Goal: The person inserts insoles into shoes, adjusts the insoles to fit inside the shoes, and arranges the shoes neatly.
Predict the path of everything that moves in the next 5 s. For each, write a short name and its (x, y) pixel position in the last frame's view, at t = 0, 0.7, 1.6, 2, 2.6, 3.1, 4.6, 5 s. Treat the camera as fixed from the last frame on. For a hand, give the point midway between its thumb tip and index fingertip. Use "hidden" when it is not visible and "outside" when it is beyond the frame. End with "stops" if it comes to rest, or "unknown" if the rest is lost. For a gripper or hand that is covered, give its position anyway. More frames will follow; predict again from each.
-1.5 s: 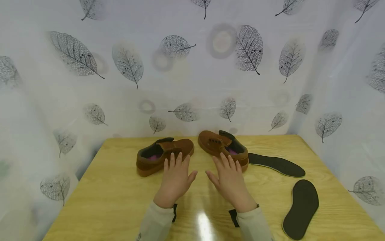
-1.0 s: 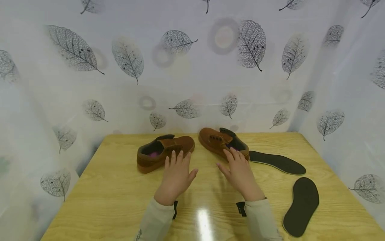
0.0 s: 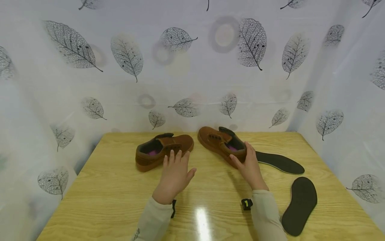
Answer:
brown shoe: (223, 145) (223, 145) (220, 147) (219, 149) (219, 152) (217, 157) (218, 167) (218, 168)
left hand: (191, 161) (192, 161) (191, 162) (190, 161) (193, 163) (194, 164) (200, 168) (205, 171)
right hand: (238, 148) (240, 150) (233, 156) (230, 159) (228, 165) (225, 173) (218, 184) (222, 188)

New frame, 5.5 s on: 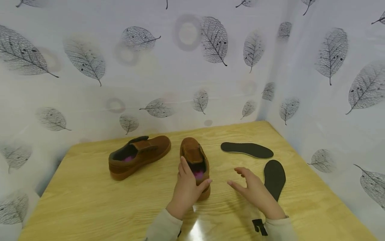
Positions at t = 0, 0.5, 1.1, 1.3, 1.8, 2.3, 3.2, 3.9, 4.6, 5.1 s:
black insole: (274, 181) (272, 187) (270, 185) (270, 184) (269, 182) (254, 175) (212, 166) (205, 164) stops
left hand: (196, 169) (197, 167) (195, 169) (195, 169) (195, 169) (196, 169) (196, 169) (181, 162) (192, 166) (194, 166)
right hand: (231, 175) (268, 182) (265, 186) (266, 185) (269, 181) (255, 175) (215, 165) (209, 166) (204, 167) (204, 164)

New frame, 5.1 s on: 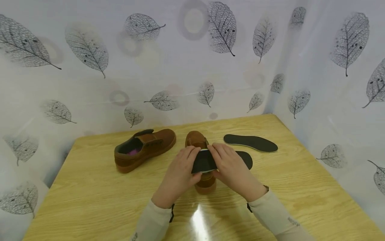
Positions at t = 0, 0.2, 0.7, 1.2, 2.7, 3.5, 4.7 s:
black insole: (213, 161) (214, 162) (226, 162) (234, 177) (209, 172) (204, 172) (198, 168)
left hand: (200, 162) (202, 163) (189, 155) (199, 154) (201, 141) stops
right hand: (210, 159) (211, 162) (226, 165) (233, 174) (207, 165) (199, 159) (195, 159)

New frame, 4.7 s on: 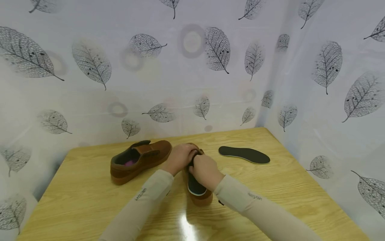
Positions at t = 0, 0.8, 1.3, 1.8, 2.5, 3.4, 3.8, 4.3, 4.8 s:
black insole: (195, 177) (200, 172) (199, 168) (197, 168) (199, 170) (200, 169) (215, 168) stops
left hand: (198, 151) (197, 151) (197, 151) (198, 151) (198, 151) (197, 152) (197, 153) (198, 158) (199, 162)
right hand: (192, 168) (199, 191) (198, 177) (193, 171) (200, 171) (197, 172) (197, 172) (206, 167) (208, 168)

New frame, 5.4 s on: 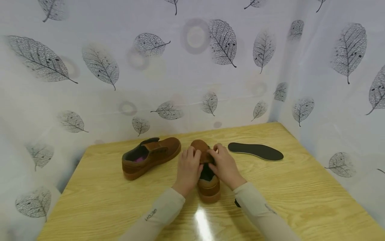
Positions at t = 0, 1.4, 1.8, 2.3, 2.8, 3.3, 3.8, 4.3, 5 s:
brown shoe: (206, 171) (208, 165) stops
left hand: (201, 160) (202, 153) (206, 151) (206, 152) (194, 159) (156, 149) (136, 149) (133, 153) (134, 161)
right hand: (207, 159) (214, 153) (217, 151) (219, 152) (221, 156) (187, 164) (177, 170) stops

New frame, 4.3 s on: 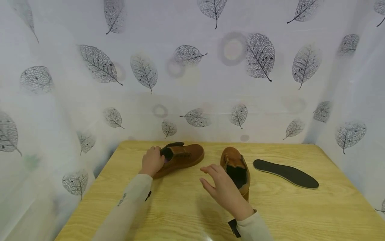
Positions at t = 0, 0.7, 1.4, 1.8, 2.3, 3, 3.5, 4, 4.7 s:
brown shoe: (176, 158) (177, 163) (180, 165) (183, 167) (185, 169) (190, 171) (194, 172) (199, 172) (198, 171)
left hand: (161, 153) (161, 160) (165, 166) (168, 170) (171, 173) (178, 177) (184, 178) (191, 178) (191, 178)
right hand: (200, 176) (199, 178) (204, 176) (222, 164) (253, 154) (265, 156) (263, 157) (268, 160) (273, 168)

